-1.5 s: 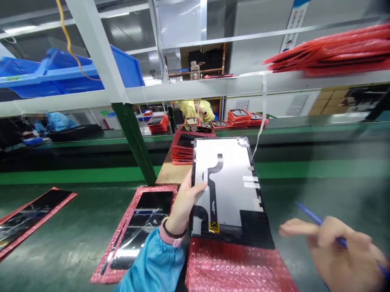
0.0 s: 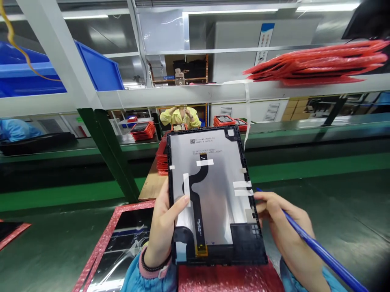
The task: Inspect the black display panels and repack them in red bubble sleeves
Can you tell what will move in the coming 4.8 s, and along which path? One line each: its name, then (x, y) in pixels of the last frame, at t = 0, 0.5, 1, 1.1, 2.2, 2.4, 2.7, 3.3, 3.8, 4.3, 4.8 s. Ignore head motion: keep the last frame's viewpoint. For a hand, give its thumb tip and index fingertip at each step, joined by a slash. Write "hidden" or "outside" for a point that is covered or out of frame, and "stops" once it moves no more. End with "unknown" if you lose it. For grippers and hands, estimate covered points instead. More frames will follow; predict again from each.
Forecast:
black display panel with clear film: (213, 196) (221, 199) (228, 201) (228, 202) (249, 189) (245, 192) (210, 184) (203, 178) (203, 194) (195, 200) (198, 213)
blue pen: (311, 242) (299, 239) (304, 219) (305, 216) (321, 250) (322, 253) (300, 235) (279, 244) (300, 259) (315, 268) (307, 243)
left hand: (188, 191)/(176, 168) (199, 198)/(189, 173) (199, 204)/(217, 198) (202, 204)/(216, 198) (188, 186)/(189, 192) (187, 179)/(185, 183) (163, 183)/(166, 181) (154, 184)/(159, 181) (150, 178)/(151, 177) (150, 174)/(155, 174) (158, 173)/(160, 175)
right hand: (266, 200)/(253, 199) (249, 197)/(261, 216) unknown

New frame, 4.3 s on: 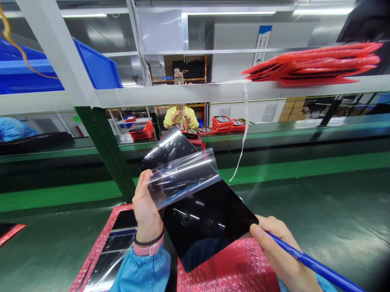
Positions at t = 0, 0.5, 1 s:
black display panel with clear film: (194, 199) (197, 211) (203, 217)
blue pen: (311, 263) (304, 238) (307, 242)
left hand: (149, 172)/(153, 173) (157, 172)/(159, 174) (162, 174)/(164, 177)
right hand: (250, 225)/(241, 224) (247, 218)/(253, 240) (249, 221)/(246, 239)

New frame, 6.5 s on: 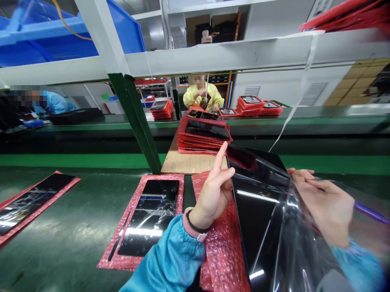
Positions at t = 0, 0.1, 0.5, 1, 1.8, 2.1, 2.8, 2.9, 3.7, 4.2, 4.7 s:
black display panel with clear film: (274, 227) (273, 228) (294, 246) (275, 251) (278, 257) (202, 226) (151, 214) (151, 213) (147, 215) stops
blue pen: (360, 208) (359, 205) (334, 197) (284, 191) (294, 197) (301, 199) (300, 198) (300, 198) (356, 255) (315, 247) (325, 244)
red bubble sleeve: (222, 242) (222, 242) (222, 242) (222, 242) (298, 287) (218, 264) (151, 232) (151, 233) (159, 240) stops
left hand: (236, 168)/(225, 143) (232, 164)/(226, 143) (246, 188)/(218, 149) (212, 191)/(195, 172) (208, 190)/(205, 188) (171, 186)/(172, 180) (144, 184)/(145, 187) (145, 186)/(145, 185) (166, 215)/(175, 206) (214, 219)/(215, 206) (216, 204)/(215, 198)
right hand: (311, 183)/(320, 167) (305, 178)/(318, 168) (284, 178)/(299, 156) (271, 179)/(268, 177) (277, 183)/(273, 182) (280, 183)/(278, 182) (281, 183)/(278, 182) (281, 182)/(278, 182) (304, 219)/(294, 225) (272, 230)/(291, 249) (275, 223)/(293, 244)

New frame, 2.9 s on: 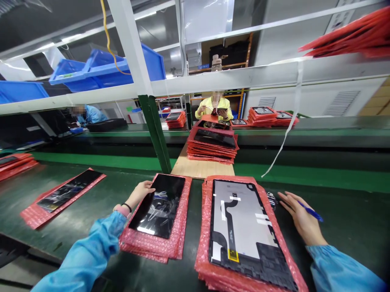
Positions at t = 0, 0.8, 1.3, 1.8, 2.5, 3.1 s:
black display panel with clear film: (244, 230) (244, 230) (244, 230) (249, 230) (259, 195) (253, 175)
blue pen: (309, 211) (338, 253) (304, 247) (312, 243) outside (356, 216)
left hand: (157, 185)/(157, 184) (172, 213)/(181, 206) (212, 213)/(214, 204) (215, 202)/(215, 197) (237, 180)/(234, 164) (228, 165)/(222, 150)
right hand: (288, 193)/(285, 193) (292, 218)/(284, 225) (264, 229)/(281, 247) (266, 222)/(284, 244) (362, 202)/(333, 192) (292, 185)/(285, 176)

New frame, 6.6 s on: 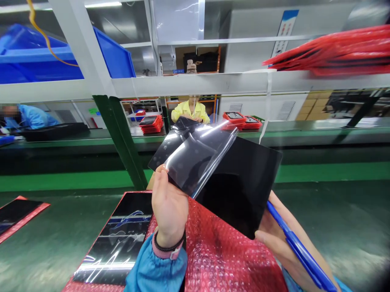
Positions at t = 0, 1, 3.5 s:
black display panel with clear film: (218, 174) (209, 194) hidden
blue pen: (299, 247) (345, 259) hidden
left hand: (164, 168)/(168, 163) (161, 168)/(161, 173) unknown
right hand: (254, 218)/(255, 178) (271, 215)/(258, 210) unknown

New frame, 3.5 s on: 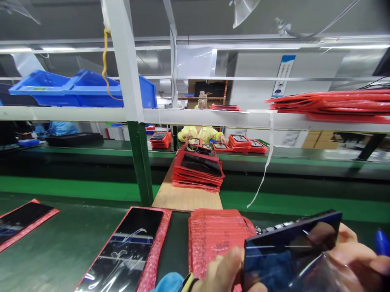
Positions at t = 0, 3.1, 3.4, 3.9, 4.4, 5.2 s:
black display panel with clear film: hidden (271, 264) (271, 268) (269, 255) (273, 262) (237, 287)
blue pen: hidden hidden (320, 239) (330, 244) (344, 249) (272, 235)

